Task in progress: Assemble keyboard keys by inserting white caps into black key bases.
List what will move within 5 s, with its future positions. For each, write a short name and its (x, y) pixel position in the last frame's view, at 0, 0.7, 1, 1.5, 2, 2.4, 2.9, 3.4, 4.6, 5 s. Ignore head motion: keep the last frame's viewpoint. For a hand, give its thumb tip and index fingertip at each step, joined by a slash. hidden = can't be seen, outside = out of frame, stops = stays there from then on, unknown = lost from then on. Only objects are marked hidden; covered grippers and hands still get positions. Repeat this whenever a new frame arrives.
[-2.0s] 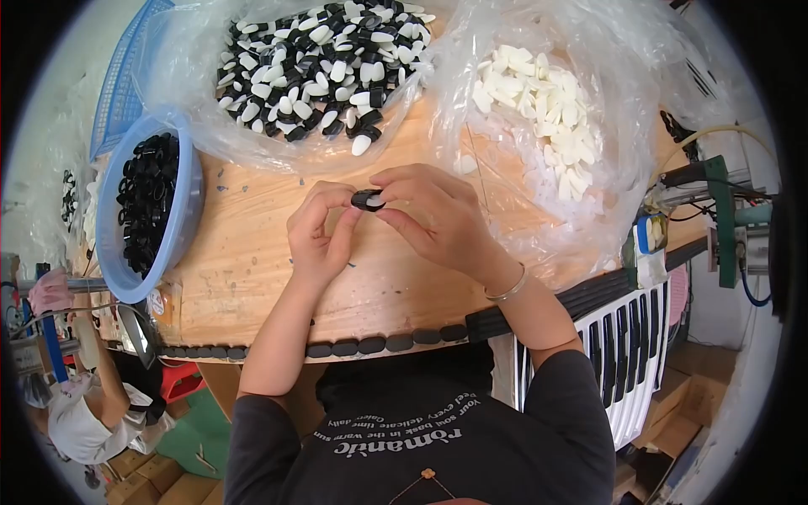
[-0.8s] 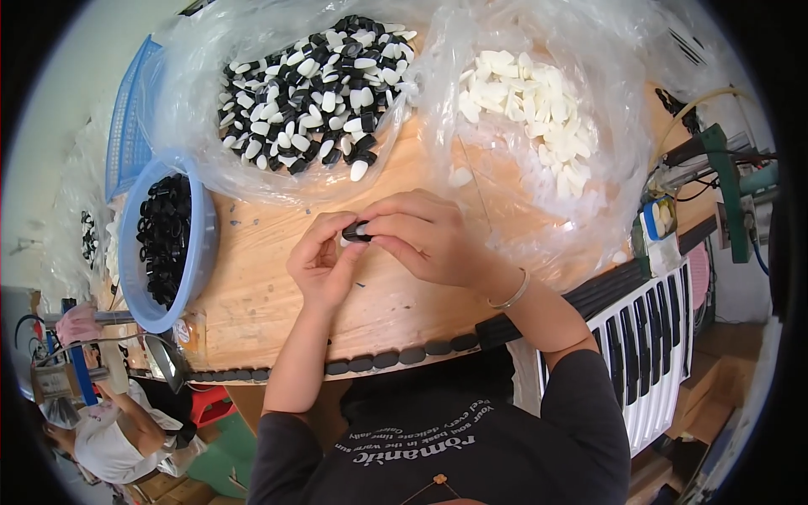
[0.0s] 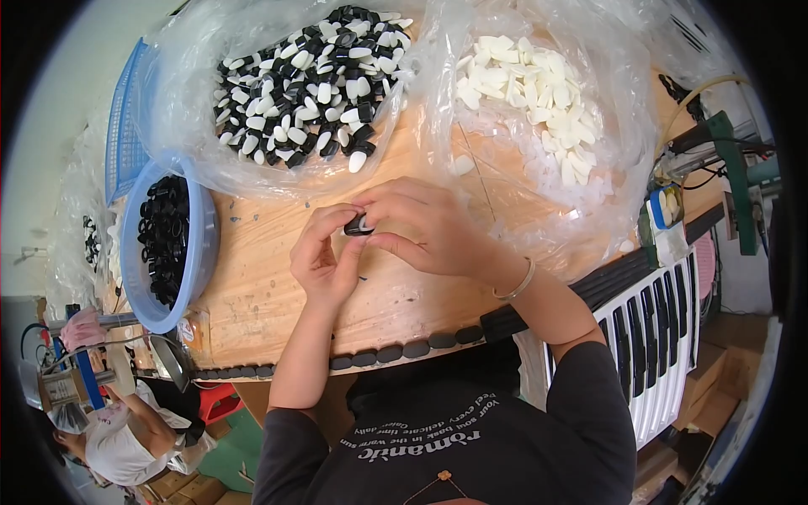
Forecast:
black oval key base: (357, 226) (373, 203) (367, 218) (368, 221) (361, 215) (368, 233) (369, 238) (369, 228) (353, 227) (371, 228)
small translucent insert: hidden hidden hidden hidden hidden hidden hidden hidden (504, 134) (377, 226)
left hand: (363, 234)/(349, 214) (357, 227)/(358, 224) (362, 224)/(360, 215) (362, 224)/(360, 214) (361, 232)/(345, 203) (364, 244)/(355, 211) (372, 250)/(367, 219) (369, 241)/(368, 214) (346, 241)/(347, 216) (370, 240)/(362, 213)
right hand: (371, 237)/(375, 223) (377, 222)/(377, 214) (377, 235)/(376, 222) (377, 231)/(377, 221) (377, 234)/(372, 218) (389, 234)/(379, 226) (383, 240)/(387, 234) (387, 226)/(386, 221) (518, 147)/(512, 138) (397, 232)/(399, 223)

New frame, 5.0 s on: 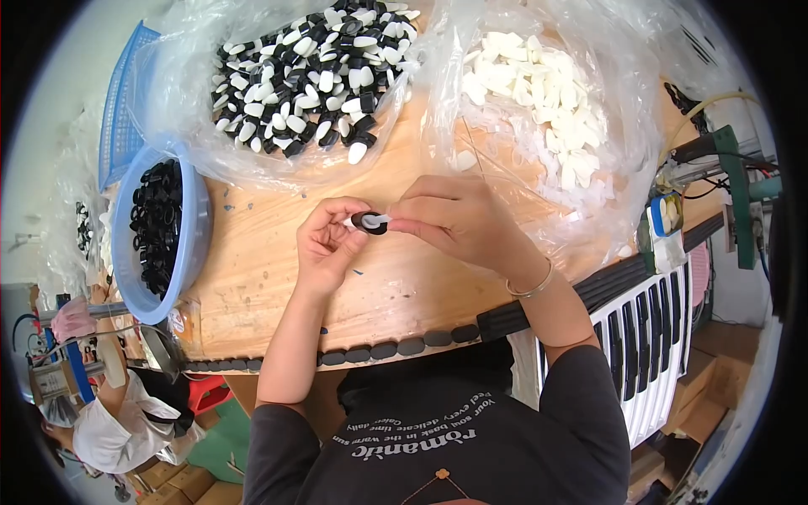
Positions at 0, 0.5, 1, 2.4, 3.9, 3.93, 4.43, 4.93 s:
black oval key base: (370, 222) (372, 226) (357, 223) (338, 234) (373, 225) (374, 226) (372, 208) (396, 201)
white key cap: (351, 222) (352, 224) (356, 223) (336, 233) (352, 228) (352, 229) (352, 220) (375, 207)
small translucent insert: (376, 221) (376, 224) (357, 223) (338, 234) hidden hidden hidden hidden
left hand: (368, 234)/(360, 206) (368, 238)/(362, 209) (355, 235)/(346, 210) (333, 248)/(333, 216) (369, 235)/(364, 210) (370, 236)/(364, 211) (370, 220)/(364, 197) (348, 207)/(354, 211)
right hand: (397, 228)/(400, 218) (391, 228)/(404, 222) (373, 226)/(374, 191) (483, 139)/(490, 139) (377, 221)/(379, 205) (376, 222)/(378, 207) (374, 212)/(365, 191) (387, 200)/(382, 201)

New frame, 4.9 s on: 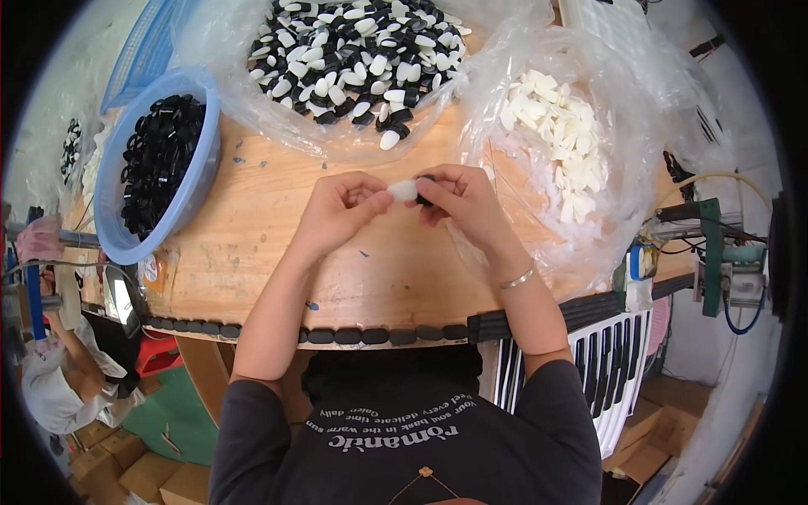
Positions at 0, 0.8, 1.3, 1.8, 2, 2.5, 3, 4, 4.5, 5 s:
handful of black key bases: hidden hidden hidden (149, 129) (155, 101) (333, 171) (321, 188) stops
black oval key base: hidden hidden hidden hidden hidden hidden hidden (406, 177) (427, 171) (435, 169)
white key cap: (484, 171) (484, 171) (484, 171) (484, 171) (484, 171) (484, 171) (468, 174) (427, 181) (447, 170) (448, 170)
left hand: (376, 184)/(380, 190) (216, 176)/(221, 173) (167, 143)/(149, 158) (141, 135)/(153, 139) (150, 102)/(158, 106) (335, 167)/(329, 160) (334, 186)/(331, 163) (411, 191)/(408, 167) (414, 183)/(407, 165) (401, 183)/(399, 174)
right hand: (418, 186)/(409, 187) (370, 160)/(364, 146) (176, 112)/(205, 94) (137, 132)/(158, 117) (153, 94)/(173, 80) (347, 164)/(357, 149) (469, 161)/(471, 154) (432, 184)/(432, 169) (433, 174)/(419, 164) (431, 183)/(438, 163)

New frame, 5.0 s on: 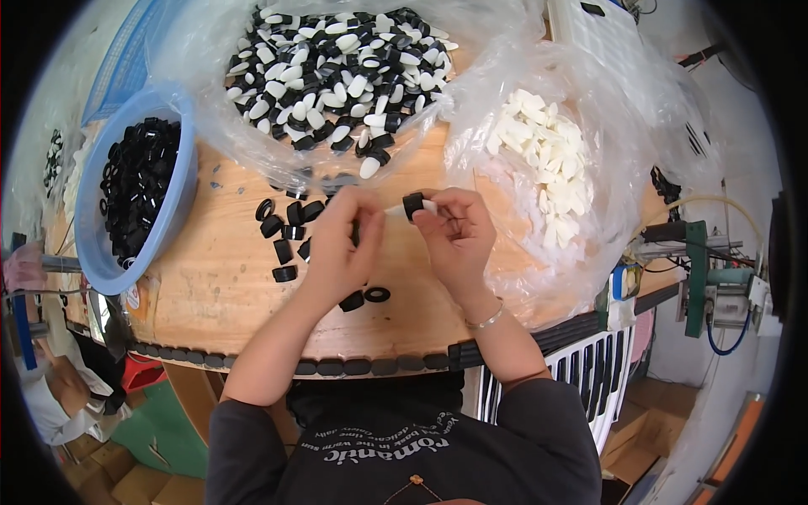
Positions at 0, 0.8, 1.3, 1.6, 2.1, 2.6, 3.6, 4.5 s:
black oval key base: (413, 206) (396, 218) (396, 220) (402, 228) (395, 227) (392, 217) (364, 214) (388, 224)
white key cap: (427, 206) (401, 221) (404, 220) (401, 228) (395, 227) (385, 223) (364, 214) (387, 226)
left hand: (379, 219)/(376, 211) (384, 226)/(385, 218) (382, 227)/(383, 218) (380, 229)/(384, 218) (389, 236)/(391, 222) (381, 231)/(382, 204) (367, 222)/(348, 186) (386, 231)/(382, 205)
right hand: (409, 221)/(416, 200) (397, 237)/(413, 219) (401, 238)/(409, 224) (402, 239)/(411, 229) (400, 241)/(408, 229) (394, 240)/(405, 228) (526, 189)/(528, 182) (408, 241)/(412, 227)

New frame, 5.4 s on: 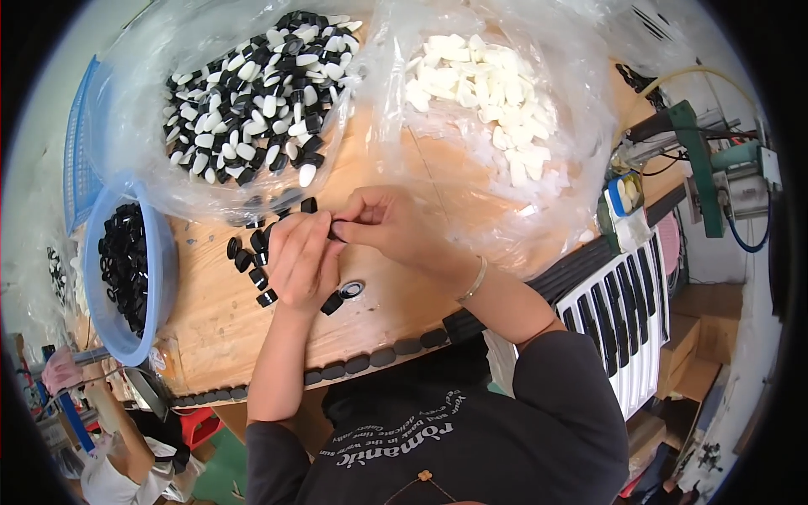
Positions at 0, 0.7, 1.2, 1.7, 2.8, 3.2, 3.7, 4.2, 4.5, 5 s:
black oval key base: (335, 230) (313, 214) (341, 226) (346, 219) hidden hidden hidden hidden hidden hidden
black oval key base: hidden hidden hidden hidden (332, 273) (325, 217) (312, 212) (318, 214) (328, 209) (332, 210)
white key cap: hidden hidden hidden hidden hidden hidden (432, 117) (340, 210) (349, 208) hidden
left hand: (337, 234)/(326, 214) (320, 224)/(296, 199) (343, 237)/(330, 210) (345, 234)/(336, 203) (329, 281)/(347, 266) (331, 228)/(331, 210) (304, 219)/(300, 198) (322, 228)/(304, 203) (323, 226)/(306, 213) (320, 224)/(318, 217)
right hand: (338, 229)/(339, 227) (433, 152)/(435, 152) (353, 224)/(362, 224) (344, 220)/(345, 209) (406, 84)/(411, 67) (499, 109)/(498, 100) (420, 124)/(422, 110) (332, 223)/(329, 212) (332, 220)/(319, 212) (339, 224)/(333, 213)

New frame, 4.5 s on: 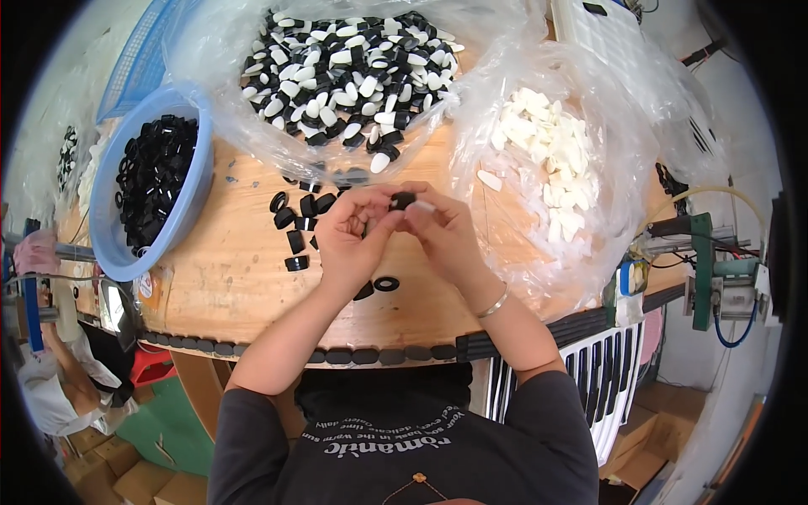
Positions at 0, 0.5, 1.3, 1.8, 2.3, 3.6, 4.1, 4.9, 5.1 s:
black oval key base: (403, 201) (405, 203) (408, 207) (409, 204) (408, 208) (407, 222) (407, 227) (398, 217) (361, 198)
white key cap: (423, 207) hidden hidden (421, 209) (417, 208) (407, 221) (407, 227) (398, 217) (361, 198)
left hand: (391, 214)/(383, 196) (389, 211)/(392, 204) (392, 213)/(393, 207) (388, 205)/(389, 203) (390, 212)/(391, 207) (400, 231)/(407, 217) (398, 231)/(403, 223) (391, 223)/(391, 194) (374, 210)/(363, 178)
right hand: (404, 212)/(392, 200) (405, 219)/(405, 206) (406, 224)/(407, 211) (407, 221)/(435, 194) (409, 220)/(424, 211) (407, 232)/(418, 220) (410, 241)/(419, 229) (395, 240)/(408, 223) (482, 201)/(485, 186)

